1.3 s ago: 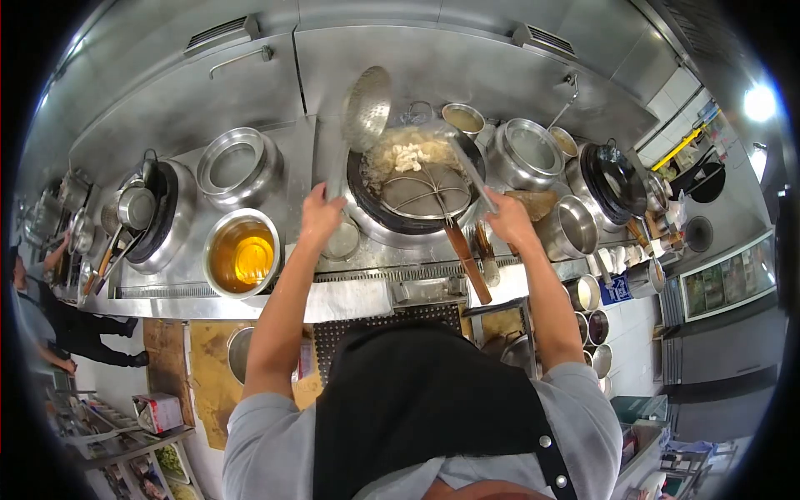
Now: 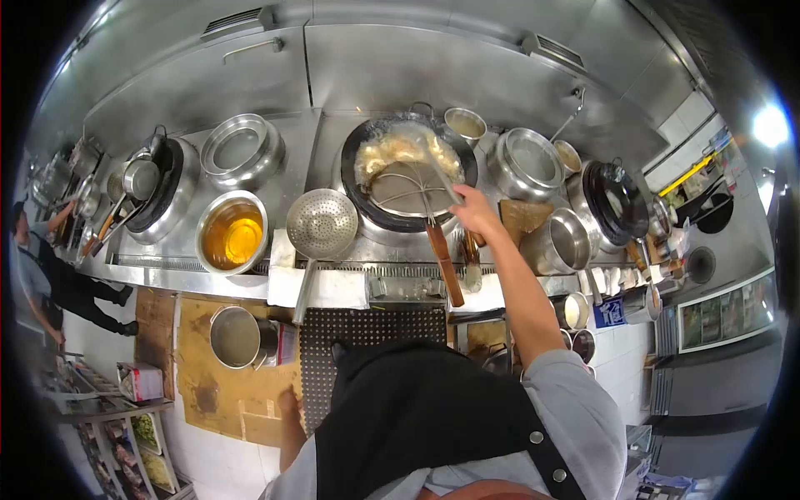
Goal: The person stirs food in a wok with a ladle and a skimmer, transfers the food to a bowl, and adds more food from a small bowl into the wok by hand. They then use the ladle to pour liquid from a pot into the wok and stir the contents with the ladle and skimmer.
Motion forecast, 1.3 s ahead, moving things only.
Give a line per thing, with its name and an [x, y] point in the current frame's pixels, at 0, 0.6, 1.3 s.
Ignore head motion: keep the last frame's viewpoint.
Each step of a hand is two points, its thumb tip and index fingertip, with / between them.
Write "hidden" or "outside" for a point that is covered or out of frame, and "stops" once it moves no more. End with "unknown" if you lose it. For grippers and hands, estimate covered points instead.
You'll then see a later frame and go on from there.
left hand: [290, 380]/[294, 385] [346, 336]/[343, 337] [410, 218]/[404, 217]

